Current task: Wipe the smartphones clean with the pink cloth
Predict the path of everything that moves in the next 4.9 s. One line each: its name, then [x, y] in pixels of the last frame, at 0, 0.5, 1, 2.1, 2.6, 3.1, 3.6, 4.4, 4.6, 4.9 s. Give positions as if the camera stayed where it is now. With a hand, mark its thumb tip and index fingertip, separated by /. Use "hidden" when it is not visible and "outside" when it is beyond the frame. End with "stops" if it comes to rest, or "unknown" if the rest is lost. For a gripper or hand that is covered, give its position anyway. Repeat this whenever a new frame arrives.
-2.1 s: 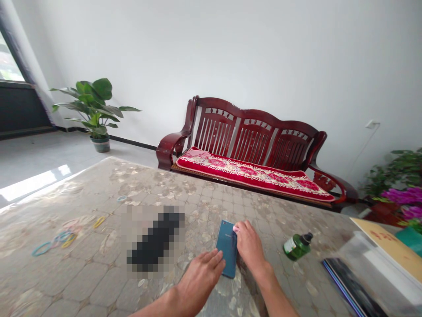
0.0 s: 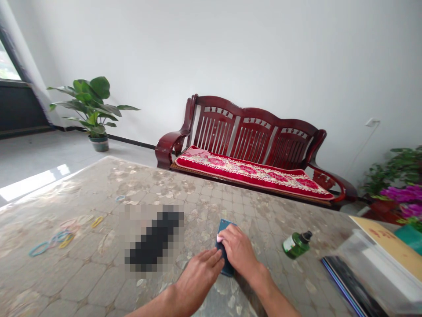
blue smartphone: [226, 247] [226, 247] [226, 247] [226, 247] [226, 247] [230, 246] [228, 239] [225, 239] [220, 235] [216, 238]
small pink cloth: [220, 238] [223, 234] [224, 237] [229, 238] [229, 242] [239, 238] [230, 247] [237, 217] [235, 214] [233, 216]
left hand: [218, 272]/[226, 266] [216, 273]/[225, 265] [216, 273]/[226, 266] [215, 273]/[226, 266] [219, 272]/[224, 266] [232, 271]/[224, 246] [213, 259]/[218, 252] [209, 255]/[212, 247] [205, 247]/[209, 241] [200, 240]/[205, 237]
right hand: [227, 236]/[220, 241] [229, 232]/[223, 236] [231, 235]/[224, 239] [235, 238]/[228, 241] [235, 242]/[228, 244] [240, 239]/[236, 239] [235, 250]/[227, 248] [237, 219]/[232, 221] [237, 211]/[233, 216] [233, 213]/[229, 217]

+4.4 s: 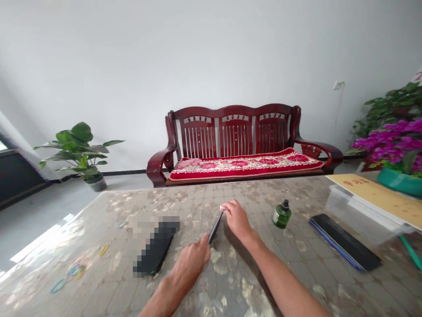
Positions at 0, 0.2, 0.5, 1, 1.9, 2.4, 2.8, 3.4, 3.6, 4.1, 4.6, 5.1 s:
blue smartphone: [215, 229] [210, 228] [209, 232] [217, 237] [216, 241] stops
small pink cloth: [224, 208] [222, 206] [221, 208] [218, 212] [219, 218] [214, 220] [213, 218] [211, 225] [211, 229] [217, 227] [223, 228] [225, 234]
left hand: [204, 247]/[208, 241] [200, 242]/[204, 237] [196, 237]/[202, 234] [206, 264]/[212, 241] [217, 264]/[221, 254] [217, 264]/[222, 257] [217, 265]/[222, 257] [218, 264]/[222, 259] [217, 264]/[222, 259] [217, 263]/[222, 260] [216, 263]/[222, 256] [215, 264]/[221, 254]
right hand: [224, 210]/[220, 212] [223, 203]/[222, 208] [220, 205]/[219, 210] [216, 209]/[215, 212] [221, 218]/[218, 222] [218, 220]/[214, 225] [216, 218]/[213, 222] [215, 224]/[211, 229] [216, 226]/[211, 231] [221, 225]/[216, 231] [227, 227]/[222, 232] [229, 234]/[224, 237]

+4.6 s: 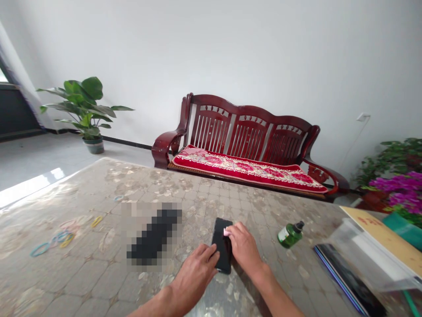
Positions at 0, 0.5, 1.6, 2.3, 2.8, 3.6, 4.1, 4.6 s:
small pink cloth: [226, 232] [227, 238] [220, 217] [215, 231] [216, 228] [218, 224] [222, 226] [225, 232]
right hand: [232, 232]/[225, 235] [232, 240]/[226, 242] [224, 218]/[218, 222] [222, 230]/[215, 233] [222, 228]/[215, 231] [224, 225]/[217, 229] [227, 227]/[220, 231] [230, 236]/[223, 237]

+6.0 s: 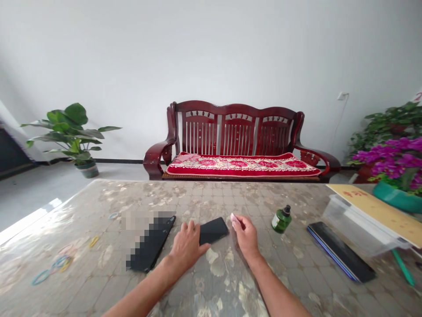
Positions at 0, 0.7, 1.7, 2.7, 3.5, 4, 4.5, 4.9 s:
blue smartphone: [210, 232] [215, 247] [214, 247] [213, 242] hidden hidden hidden [213, 237]
small pink cloth: [234, 218] [218, 222] [214, 226] [214, 230] [221, 220] [225, 221] [223, 216] [221, 212]
left hand: [205, 243]/[199, 229] [204, 269]/[214, 259] [212, 270]/[214, 268] [207, 264]/[210, 256] unknown
right hand: [234, 218]/[232, 219] [222, 223]/[217, 226] [218, 225]/[213, 231] [216, 232]/[213, 235] [222, 220]/[219, 222] [227, 219]/[223, 220] [226, 216]/[222, 216] [227, 217]/[219, 214]

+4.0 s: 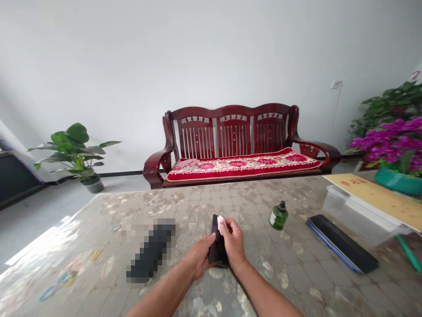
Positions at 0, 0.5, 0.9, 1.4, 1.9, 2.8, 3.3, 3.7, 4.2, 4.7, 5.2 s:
blue smartphone: hidden hidden [207, 240] [207, 243] [207, 243] [208, 245] [210, 252] [203, 251] [201, 233] [196, 236] [194, 232]
small pink cloth: [221, 223] [216, 218] [211, 215] [210, 224] [206, 232] [206, 236] [207, 242] [214, 227] [195, 245] [206, 239] [197, 237]
right hand: [222, 220]/[220, 223] [218, 218]/[216, 218] [217, 219]/[209, 217] [217, 225]/[207, 224] [214, 232]/[204, 232] [215, 237]/[205, 238] [215, 248]/[205, 247] [218, 228]/[212, 231] [203, 252]/[192, 248] [208, 246]/[200, 243] [207, 245]/[195, 238]

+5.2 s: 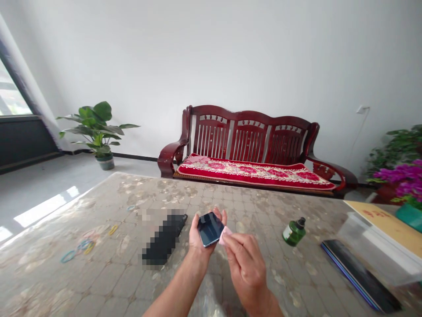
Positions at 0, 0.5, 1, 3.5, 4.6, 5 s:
blue smartphone: [210, 229] [210, 230] [211, 231] hidden [226, 245] [227, 247]
small pink cloth: [225, 235] [222, 233] [221, 235] [232, 249] [228, 270] [235, 257]
right hand: [233, 245]/[224, 235] [225, 243]/[216, 234] [224, 244]/[216, 236] [237, 251]/[229, 253] [229, 268]/[227, 274] [237, 258]/[230, 259]

